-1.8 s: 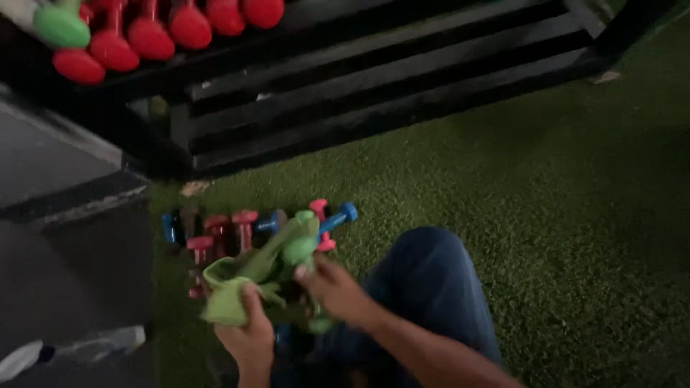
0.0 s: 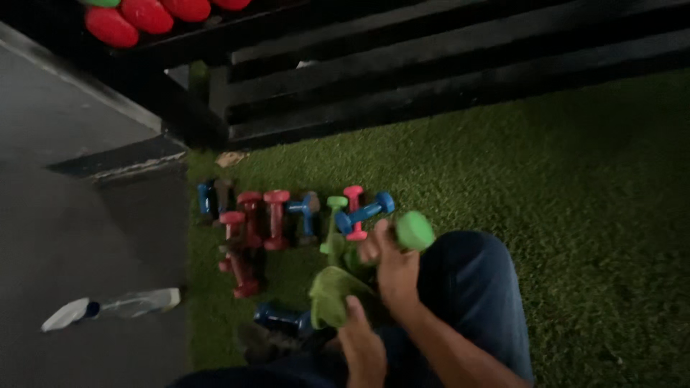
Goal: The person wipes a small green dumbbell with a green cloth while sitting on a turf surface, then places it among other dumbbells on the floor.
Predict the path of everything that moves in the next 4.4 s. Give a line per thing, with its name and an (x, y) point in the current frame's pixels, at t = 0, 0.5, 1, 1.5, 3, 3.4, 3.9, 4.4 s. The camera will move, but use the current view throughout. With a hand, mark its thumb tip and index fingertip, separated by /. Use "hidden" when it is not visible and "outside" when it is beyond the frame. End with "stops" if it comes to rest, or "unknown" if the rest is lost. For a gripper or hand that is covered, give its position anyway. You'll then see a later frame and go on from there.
green cloth: (340, 291) (290, 271) (301, 266) (309, 231) (118, 75) outside (57, 62) (149, 317)
small green dumbbell: (392, 241) (323, 262) (333, 248) hidden outside outside outside hidden
left hand: (353, 317)/(355, 299) (321, 280)/(318, 270) (317, 274)/(319, 257) (333, 285)/(337, 276) (160, 81)/(163, 89) outside (14, 50)/(15, 54) (153, 323)/(146, 317)
right hand: (380, 232)/(380, 250) (330, 274)/(320, 254) (333, 258)/(325, 238) (341, 273)/(321, 261) (123, 15)/outside outside outside (332, 232)/(332, 227)

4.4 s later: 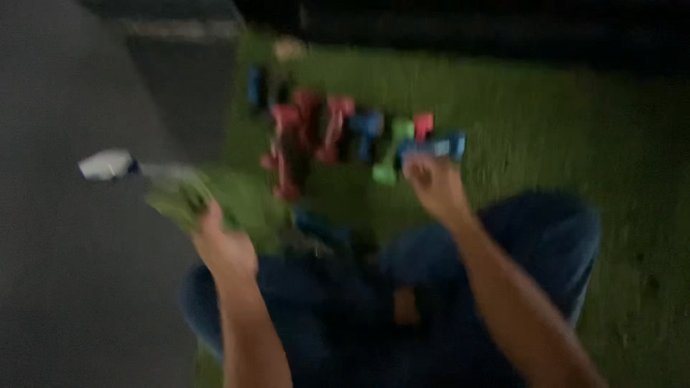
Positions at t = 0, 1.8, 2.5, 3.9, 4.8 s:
green cloth: (216, 205) (323, 208) (334, 209) (351, 197) (331, 199)
small green dumbbell: (394, 151) (339, 185) (355, 206) (373, 220) (365, 223)
left hand: (220, 211)/(212, 203) (305, 204)/(309, 207) (339, 222)/(340, 216) (358, 232)/(359, 227) (327, 216)/(324, 221)
right hand: (411, 169)/(411, 163) (369, 239)/(363, 202) (360, 234)/(380, 209) (361, 226)/(362, 212) (362, 229)/(362, 215)

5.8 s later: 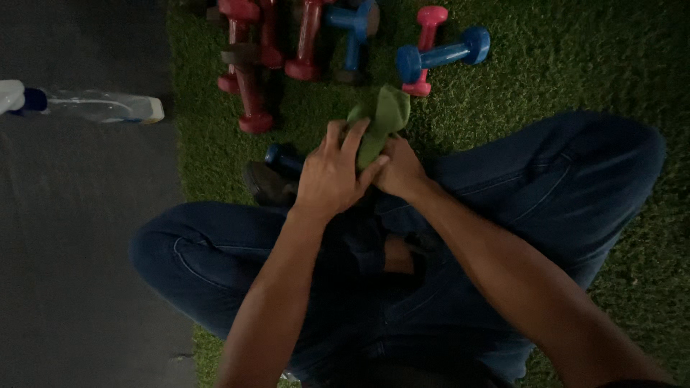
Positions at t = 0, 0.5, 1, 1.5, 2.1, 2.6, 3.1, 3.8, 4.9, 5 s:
green cloth: (377, 121) (356, 149) (376, 134) (342, 135) (362, 88) (338, 137) (365, 118) (367, 114) (354, 151) (358, 134)
small green dumbbell: (363, 157) (364, 157) (366, 153) (367, 149) (372, 124) (366, 149) hidden hidden (397, 134) (404, 132)
left hand: (387, 165)/(369, 124) (343, 132)/(339, 166) (367, 149)/(358, 132) (325, 129)/(321, 119) (356, 137)/(341, 110) (348, 130)/(335, 106) (363, 149)/(366, 122) (359, 149)/(362, 133) (344, 132)/(345, 119) (355, 142)/(351, 107)
right hand: (358, 154)/(358, 139) (358, 164)/(365, 169) (355, 172)/(365, 171) (360, 162)/(362, 130) (364, 140)/(371, 110) (347, 147)/(365, 116) (352, 167)/(368, 174) (359, 157)/(365, 127) (365, 155)/(362, 128) (371, 154)/(370, 122)

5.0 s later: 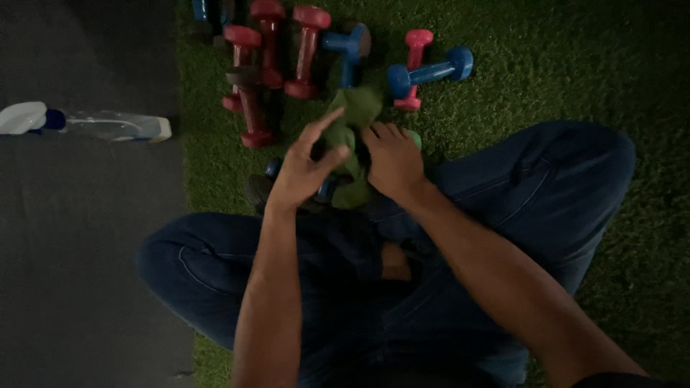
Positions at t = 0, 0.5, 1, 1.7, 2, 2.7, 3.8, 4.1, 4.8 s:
green cloth: (348, 142) (350, 140) (353, 126) (345, 120) (311, 108) (334, 129) (331, 130) (336, 140) (333, 138)
small green dumbbell: (395, 142) (392, 138) (394, 139) (356, 133) (366, 131) (348, 129) (350, 131) (356, 138) (346, 131)
left hand: (346, 150)/(341, 118) (337, 141)/(342, 137) (355, 157)/(362, 135) (318, 137)/(325, 117) (272, 131)/(274, 105) (319, 133)/(312, 103) (334, 140)/(326, 114) (327, 139)/(325, 115) (332, 144)/(317, 109)
right hand: (364, 164)/(362, 134) (366, 155)/(358, 138) (363, 154)/(361, 138) (358, 159)/(356, 126) (357, 140)/(375, 113) (345, 154)/(358, 116) (352, 148)/(360, 119) (359, 143)/(348, 130) (349, 141)/(348, 115)

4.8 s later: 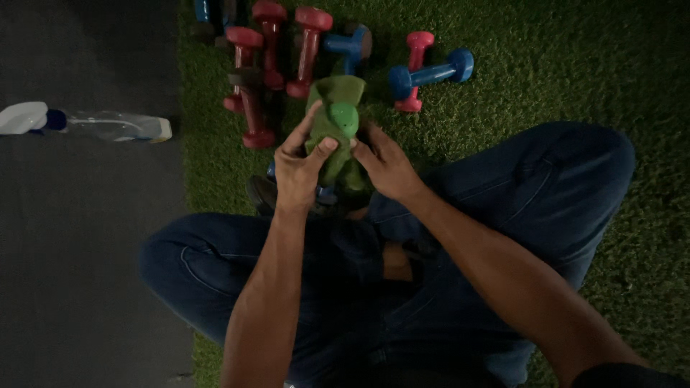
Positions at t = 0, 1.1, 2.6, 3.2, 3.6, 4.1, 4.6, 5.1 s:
green cloth: (335, 138) (344, 163) (341, 165) (341, 160) (341, 158) (346, 161) (345, 177) (342, 152)
small green dumbbell: (348, 131) (366, 146) (364, 141) (354, 138) (363, 138) (368, 146) (378, 178) (361, 141)
left hand: (335, 144)/(319, 109) (338, 144)/(336, 117) (350, 148)/(341, 122) (349, 144)/(338, 115) (341, 142)/(336, 122) (355, 152)/(347, 122) (351, 159)/(355, 119) (343, 142)/(334, 114)
right hand: (351, 141)/(350, 115) (352, 153)/(338, 146) (356, 156)/(339, 152) (348, 155)/(345, 146) (355, 150)/(343, 137) (355, 158)/(343, 150) (356, 184)/(348, 172) (342, 154)/(341, 127)

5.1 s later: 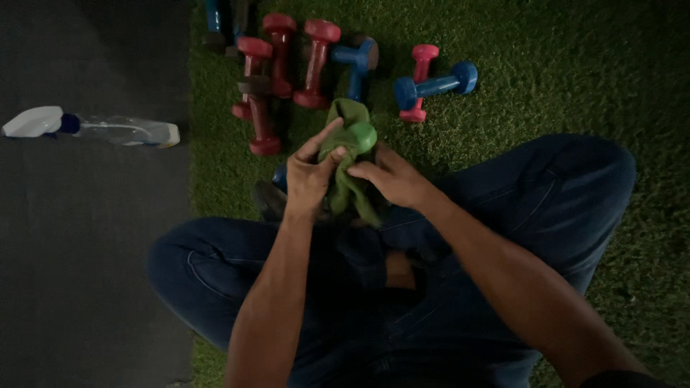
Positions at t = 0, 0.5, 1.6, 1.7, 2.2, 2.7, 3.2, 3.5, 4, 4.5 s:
green cloth: (347, 162) (344, 169) (354, 177) (360, 181) (361, 190) (294, 127) (357, 141) (342, 157) (369, 145) (353, 176)
small green dumbbell: (365, 151) (376, 174) (386, 184) (389, 187) (370, 194) (418, 125) (367, 167) (379, 158) (376, 167) (372, 182)
left hand: (349, 152)/(340, 125) (353, 156)/(348, 126) (360, 166)/(360, 136) (370, 166)/(367, 141) (355, 155)/(358, 158) (308, 144)/(302, 136) (328, 132)/(324, 147) (321, 144)/(320, 168) (362, 162)/(361, 162) (341, 154)/(349, 157)
right hand: (347, 163)/(347, 137) (360, 167)/(348, 161) (354, 211)/(381, 210) (364, 207)/(393, 208) (378, 201)/(390, 200) (396, 148)/(417, 158) (352, 184)/(377, 190) (363, 172)/(380, 170) (357, 183)/(378, 185) (358, 189)/(389, 193)

